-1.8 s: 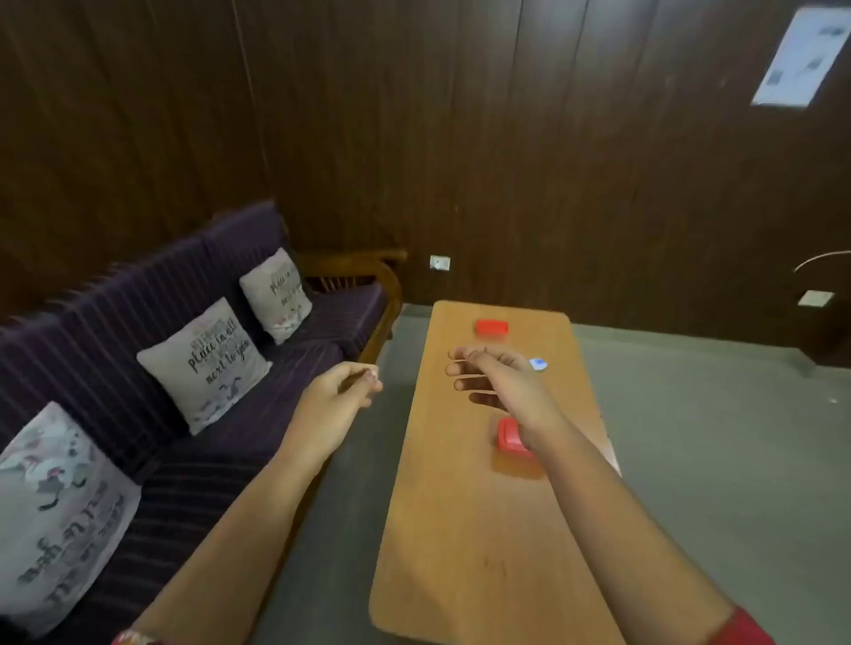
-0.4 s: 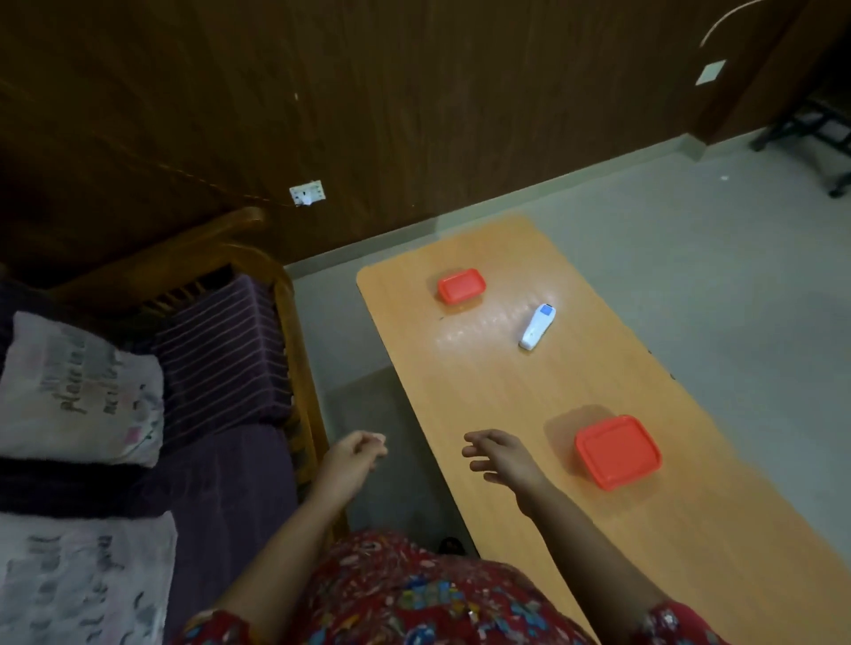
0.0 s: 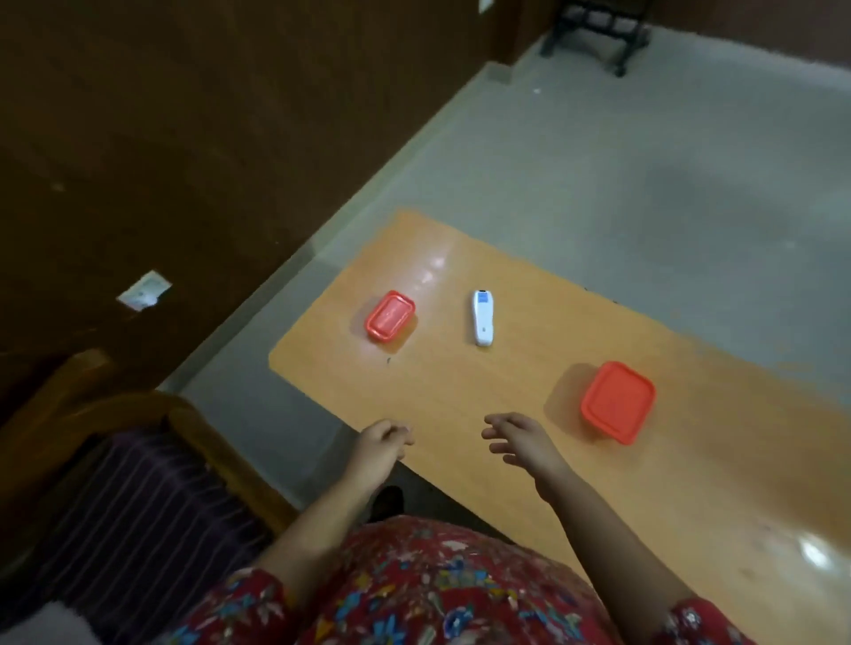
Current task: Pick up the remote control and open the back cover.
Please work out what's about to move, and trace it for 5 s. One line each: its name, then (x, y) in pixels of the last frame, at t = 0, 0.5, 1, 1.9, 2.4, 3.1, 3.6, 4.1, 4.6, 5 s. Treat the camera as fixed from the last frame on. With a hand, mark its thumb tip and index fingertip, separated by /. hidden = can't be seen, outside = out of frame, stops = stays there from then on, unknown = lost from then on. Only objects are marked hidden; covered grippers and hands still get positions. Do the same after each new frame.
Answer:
white remote control: (483, 318) (483, 318) (483, 318) (483, 318) (481, 318) (452, 430) (457, 422) (441, 425) (437, 426) (458, 406)
white battery cover: (484, 332) (484, 332) (484, 332) (484, 332) (482, 332) (458, 411) (449, 402) (430, 405) (425, 405) (461, 392)
left hand: (406, 426)/(415, 431) (415, 401)/(425, 401) (418, 431)/(427, 428) (422, 378)/(429, 371) (420, 367)/(427, 361) (438, 373)/(451, 377) (447, 378)/(454, 381) (428, 364)/(438, 392) (418, 358)/(434, 392) (440, 368)/(454, 383)
right hand: (497, 415)/(484, 421) (477, 425)/(469, 421) (462, 452)/(456, 444) (465, 380)/(474, 370) (471, 335)/(488, 336) (472, 403)/(443, 403) (447, 407)/(445, 416) (428, 413)/(423, 419) (426, 409)/(422, 419) (463, 397)/(456, 391)

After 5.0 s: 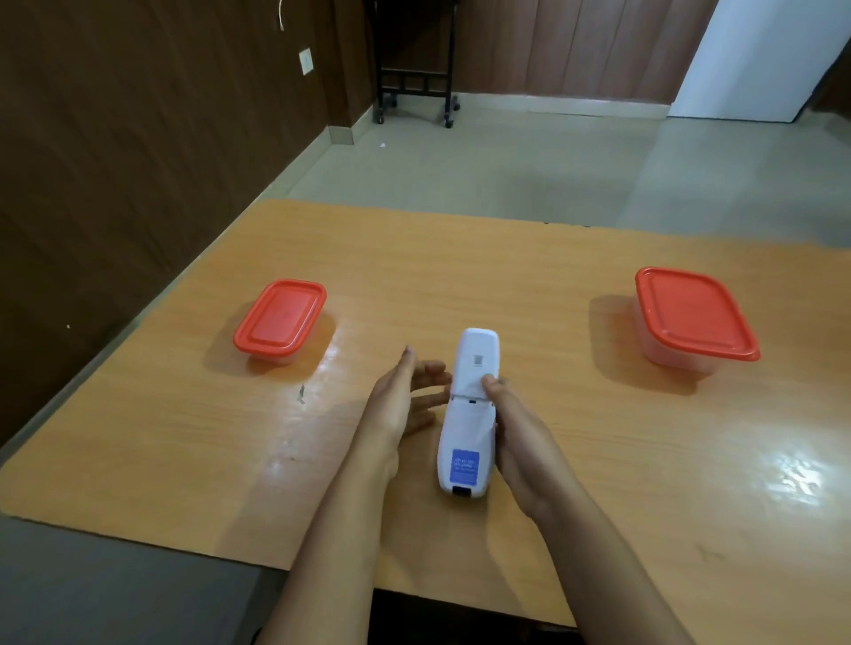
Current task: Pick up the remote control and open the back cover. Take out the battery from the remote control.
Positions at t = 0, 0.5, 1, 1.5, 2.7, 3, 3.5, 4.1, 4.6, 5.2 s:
white remote control: (469, 415) (442, 379) (423, 373) (391, 369) (427, 374) (430, 373) (424, 375) (420, 382) stops
white battery cover: (477, 363) (478, 407) (457, 396) (485, 380) (576, 381) stops
blue battery: hidden hidden hidden (420, 388) hidden hidden (437, 408) (454, 381) (540, 392) (549, 397)
left hand: (412, 345)/(448, 367) (410, 353)/(412, 351) (422, 362)/(428, 351) (391, 356)/(389, 345) (413, 356)/(436, 357) (422, 365)/(445, 369) (409, 357)/(439, 361) (402, 357)/(423, 356) (401, 357)/(425, 354) (410, 360)/(424, 349)
right hand: (481, 378)/(459, 376) (461, 396)/(486, 364) (435, 420)/(451, 375) (474, 401)/(484, 368) (441, 409)/(432, 392) (441, 420)/(434, 406) (419, 411)/(431, 364) (450, 392)/(456, 380) (540, 393)/(537, 387) (445, 420)/(438, 374)

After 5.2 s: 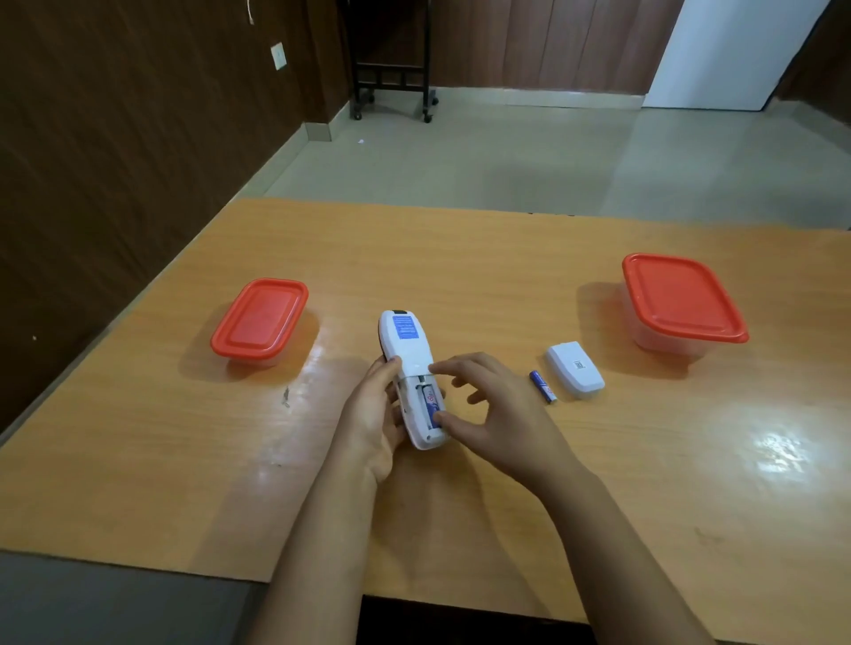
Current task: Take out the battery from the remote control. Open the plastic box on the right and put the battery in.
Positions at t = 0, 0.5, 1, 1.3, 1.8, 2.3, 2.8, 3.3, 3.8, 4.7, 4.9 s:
white remote control: (414, 378) (419, 376) (419, 380) (415, 381) (399, 375) (413, 375) (414, 376) (432, 370) (471, 371) (465, 395) (465, 395)
blue battery: (431, 406) (418, 414) (412, 420) (408, 418) (410, 400) (503, 373) (535, 385) (549, 382) stops
large clear plastic box: (677, 322) (677, 322) (677, 322) (677, 322) (677, 322) (677, 322) (677, 322) (677, 322) (677, 322) (674, 317) (713, 396)
large red lid: (683, 298) (683, 298) (683, 298) (683, 298) (683, 298) (683, 298) (683, 298) (683, 298) (683, 298) (687, 295) (724, 375)
left hand: (399, 356)/(413, 344) (409, 351)/(427, 350) (412, 354)/(429, 353) (407, 354)/(427, 356) (383, 351)/(416, 351) (399, 358)/(415, 344) (399, 363)/(408, 346) (408, 360)/(431, 361) (403, 356)/(426, 349) (450, 354)/(473, 343) (475, 373)/(498, 358)
right hand: (438, 416)/(429, 369) (419, 427)/(422, 362) (408, 435)/(422, 381) (404, 435)/(414, 379) (412, 416)/(408, 370) (501, 373)/(495, 371) (532, 375)/(537, 377) (428, 407)/(440, 370) (465, 400)/(485, 385) (653, 347)/(655, 323) (650, 398)/(645, 368)

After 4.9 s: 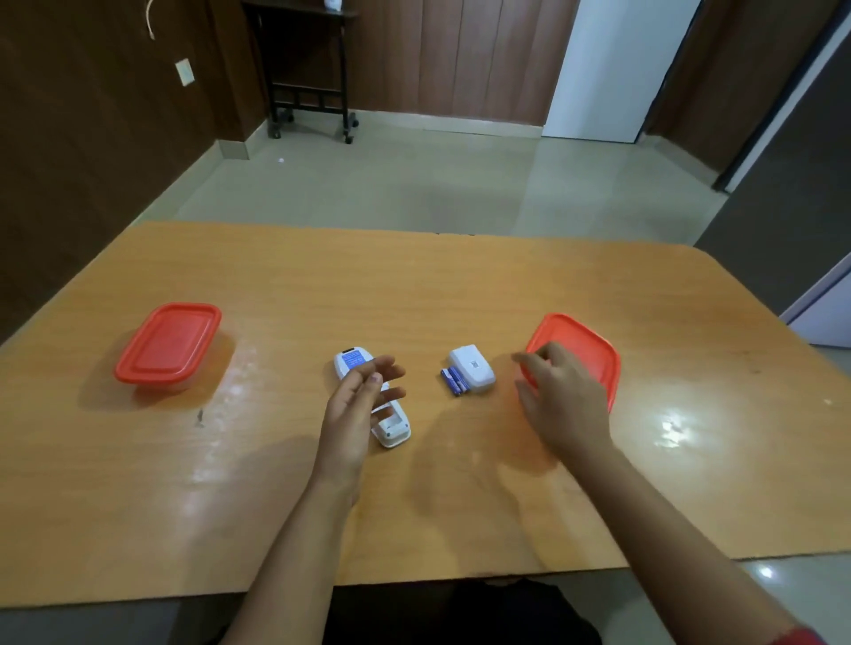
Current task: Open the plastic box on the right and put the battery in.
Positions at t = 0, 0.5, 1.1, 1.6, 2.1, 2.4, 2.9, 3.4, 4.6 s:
blue battery: (457, 379) (457, 379) (457, 379) (457, 379) (457, 379) (457, 379) (452, 374) (427, 382) (518, 460)
blue battery: (451, 382) (451, 382) (451, 382) (451, 382) (451, 382) (451, 382) (447, 379) (420, 387) (494, 485)
large clear plastic box: (566, 379) (574, 466) (561, 467) (552, 461) (546, 454) (529, 444) (540, 447) (540, 447) (523, 446)
large red lid: (573, 362) (578, 445) (566, 445) (597, 386) (625, 402) (615, 396) stops
left hand: (377, 376)/(396, 361) (454, 493)/(439, 442) (556, 512)/(486, 414) (558, 521)/(492, 420) (495, 511)/(437, 402) (410, 451)/(388, 410) (403, 445)/(386, 419) (400, 445)/(384, 420) (518, 518)/(455, 411)
right hand: (525, 386)/(520, 362) (518, 495)/(519, 428) (543, 502)/(532, 454) (637, 422)/(613, 392) (673, 428)/(665, 419) (567, 398)/(589, 368) (449, 374)/(457, 375) (434, 388)/(445, 389) (571, 402)/(568, 409)

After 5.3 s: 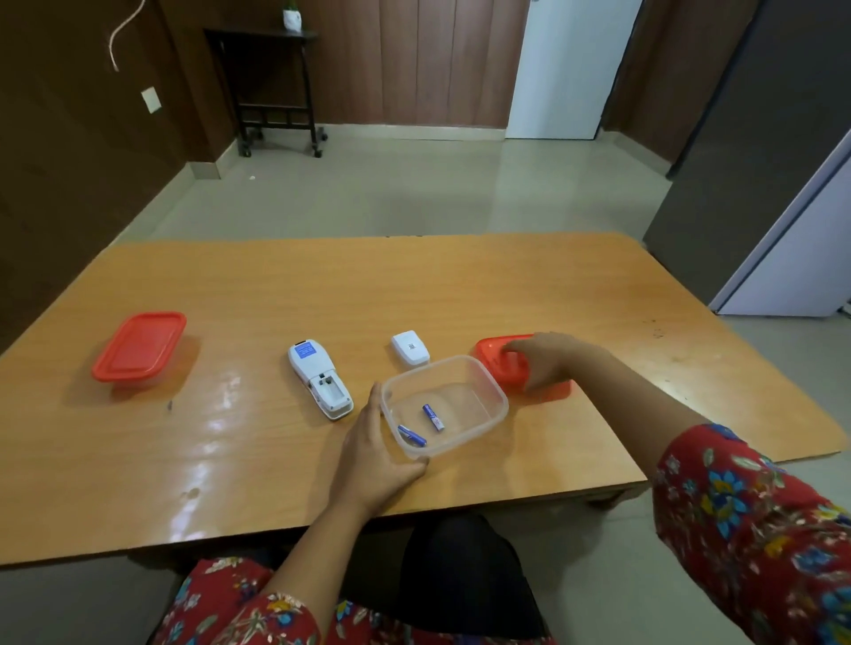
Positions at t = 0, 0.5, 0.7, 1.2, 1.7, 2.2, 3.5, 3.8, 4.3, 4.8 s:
large clear plastic box: (444, 406) (434, 417) (437, 416) (438, 422) (446, 425) (446, 429) (599, 324) (610, 277) (607, 265) (604, 246)
large red lid: (523, 364) (465, 399) (448, 394) (439, 408) (445, 411) (446, 415) (605, 303) (616, 260) (614, 249) (608, 233)
left hand: (429, 460)/(378, 381) (433, 452)/(379, 380) (429, 459)/(375, 378) (426, 463)/(379, 385) (376, 382)/(385, 397) (379, 371)/(384, 397) (521, 331)/(513, 309) (526, 294)/(520, 273) (535, 281)/(527, 263) (534, 281)/(522, 269)
right hand: (527, 389)/(503, 353) (457, 357)/(434, 350) (439, 364)/(413, 356) (433, 378)/(401, 369) (483, 359)/(478, 361) (482, 362)/(483, 387) (614, 314)/(636, 319) (619, 266)/(635, 277) (578, 272)/(623, 253) (576, 246)/(610, 242)

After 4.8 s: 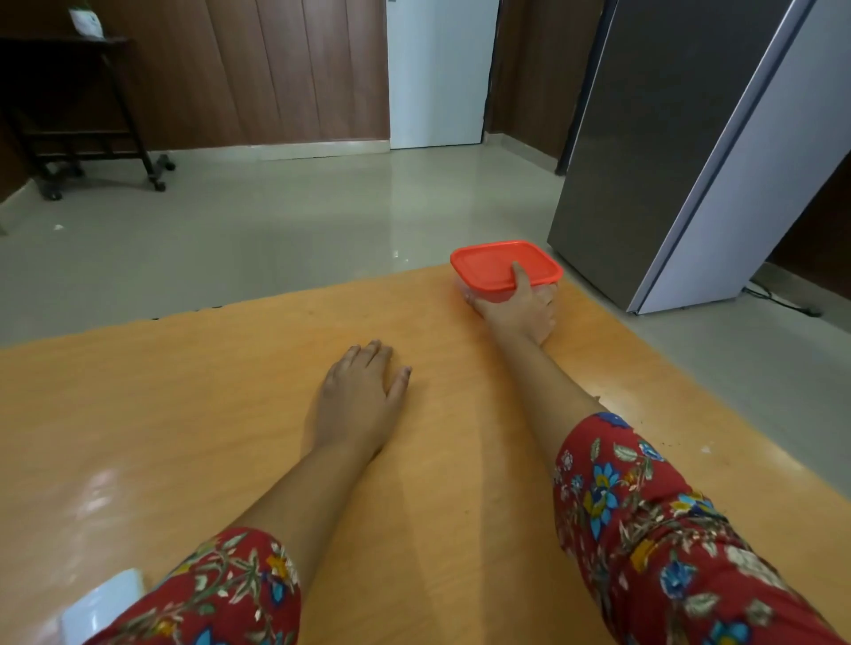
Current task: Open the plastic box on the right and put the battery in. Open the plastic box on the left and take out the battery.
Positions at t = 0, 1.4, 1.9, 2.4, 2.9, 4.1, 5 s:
large clear plastic box: (504, 285) (417, 358) stops
large red lid: (505, 266) (384, 347) stops

